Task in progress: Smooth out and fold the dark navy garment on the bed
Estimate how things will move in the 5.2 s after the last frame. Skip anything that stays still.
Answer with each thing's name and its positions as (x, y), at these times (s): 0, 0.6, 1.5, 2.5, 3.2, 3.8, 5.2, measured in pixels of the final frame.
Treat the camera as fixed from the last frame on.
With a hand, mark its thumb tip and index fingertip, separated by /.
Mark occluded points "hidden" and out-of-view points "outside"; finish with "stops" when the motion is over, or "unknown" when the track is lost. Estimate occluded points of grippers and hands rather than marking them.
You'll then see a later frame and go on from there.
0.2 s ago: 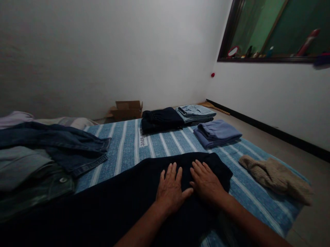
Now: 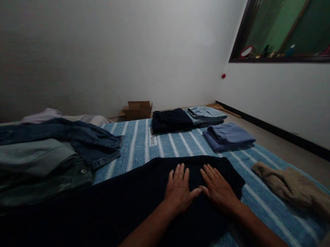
dark navy trousers: (139, 202) (139, 202) (123, 214) (116, 231) (118, 227) (125, 225) (138, 229)
left hand: (200, 189)/(189, 170) (194, 185)/(185, 170) (172, 186)/(168, 171) (173, 188)/(164, 172) (173, 187)/(162, 171) (162, 186)/(156, 181) (150, 186)/(142, 173)
right hand: (200, 187)/(201, 171) (201, 192)/(201, 175) (172, 172)/(168, 172) (158, 168)/(160, 167) (158, 162)/(156, 164) (157, 169)/(158, 170) (153, 173)/(156, 175)

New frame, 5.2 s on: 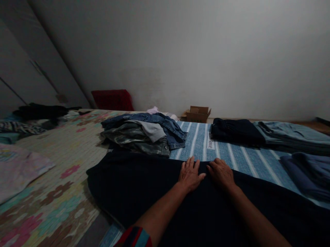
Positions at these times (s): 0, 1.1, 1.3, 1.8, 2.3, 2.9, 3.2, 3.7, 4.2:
dark navy trousers: (191, 199) (195, 205) stops
left hand: (205, 174)/(199, 161) (207, 177)/(200, 164) (198, 182)/(189, 166) (191, 184)/(185, 170) (199, 214)/(197, 189) (211, 230)/(207, 201) (213, 234)/(209, 203) unknown
right hand: (208, 165)/(210, 169) (209, 168)/(211, 170) (209, 168)/(212, 170) (211, 170)/(213, 172) (228, 214)/(232, 195) (263, 230)/(272, 209) (264, 234)/(274, 213) outside/(269, 227) outside/(251, 230)

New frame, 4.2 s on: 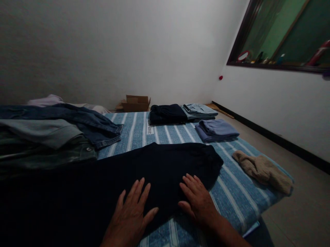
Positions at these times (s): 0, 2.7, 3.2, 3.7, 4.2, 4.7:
dark navy trousers: (119, 185) hidden (122, 208) (119, 216) (123, 210) (137, 204)
right hand: (180, 202)/(180, 186) (152, 212)/(150, 196) (103, 194)/(113, 170) (90, 207)/(105, 180) outside outside

